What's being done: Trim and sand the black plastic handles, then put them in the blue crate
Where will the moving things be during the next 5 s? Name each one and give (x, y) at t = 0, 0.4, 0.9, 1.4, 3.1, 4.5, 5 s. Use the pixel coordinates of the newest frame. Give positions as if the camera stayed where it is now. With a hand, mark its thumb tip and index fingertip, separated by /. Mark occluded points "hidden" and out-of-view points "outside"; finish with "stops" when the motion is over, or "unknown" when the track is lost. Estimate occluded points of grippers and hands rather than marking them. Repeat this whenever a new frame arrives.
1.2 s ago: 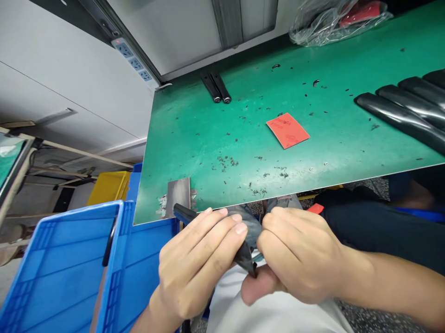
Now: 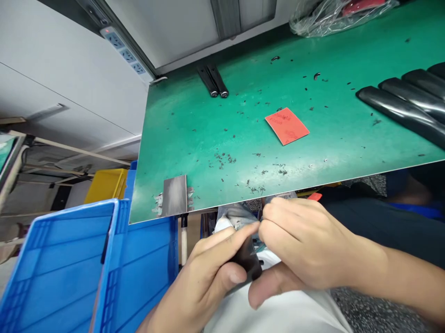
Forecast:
black plastic handle: (246, 260) (243, 262) (238, 258) (238, 264) hidden (215, 212) (209, 221)
red craft knife: (289, 224) (289, 225) (291, 226) (291, 216) (282, 237) (270, 249) (259, 151)
left hand: (242, 277)/(259, 224) (243, 272)/(260, 226) (239, 247)/(254, 216) (243, 217)/(251, 196) unknown
right hand: (241, 306)/(272, 248) (239, 283)/(272, 250) (247, 274)/(268, 245) (247, 228)/(266, 232) (232, 274)/(262, 262) (241, 260)/(261, 275) (251, 159)/(249, 139)

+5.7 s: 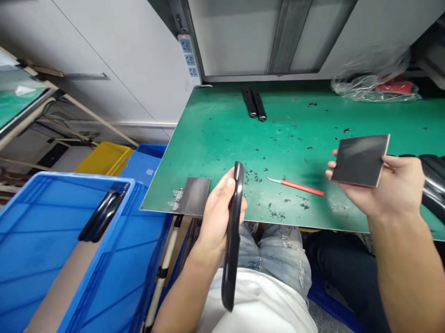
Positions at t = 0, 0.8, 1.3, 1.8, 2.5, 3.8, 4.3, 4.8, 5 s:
black plastic handle: (233, 236) (247, 241) (250, 250) (261, 244) (239, 261) hidden (235, 241) (224, 218) (198, 233)
red-backed sanding pad: (360, 161) (232, 311) (316, 215) (307, 220) (323, 221) (263, 219) (237, 312) (272, 256) (312, 178)
left hand: (237, 174)/(240, 169) (260, 189)/(268, 192) (262, 224)/(259, 205) (268, 241)/(268, 218) (253, 209)/(252, 199) unknown
right hand: (369, 151)/(326, 151) (247, 245)/(249, 234) (343, 200)/(297, 182) (301, 186)/(310, 187) (361, 226)/(313, 179) (244, 264)/(235, 240) (228, 328)/(217, 291) (239, 297)/(234, 260) (321, 185)/(315, 152)

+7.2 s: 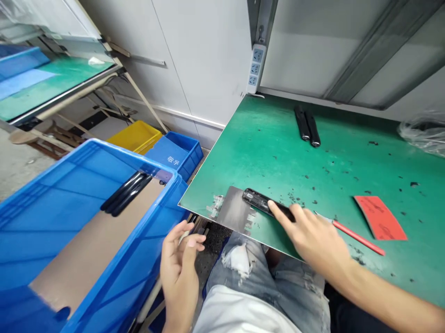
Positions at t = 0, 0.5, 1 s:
black plastic handle: (282, 211) (316, 298) (311, 285)
left hand: (191, 233)/(184, 224) (298, 263)/(279, 213) (272, 205)/(265, 203)

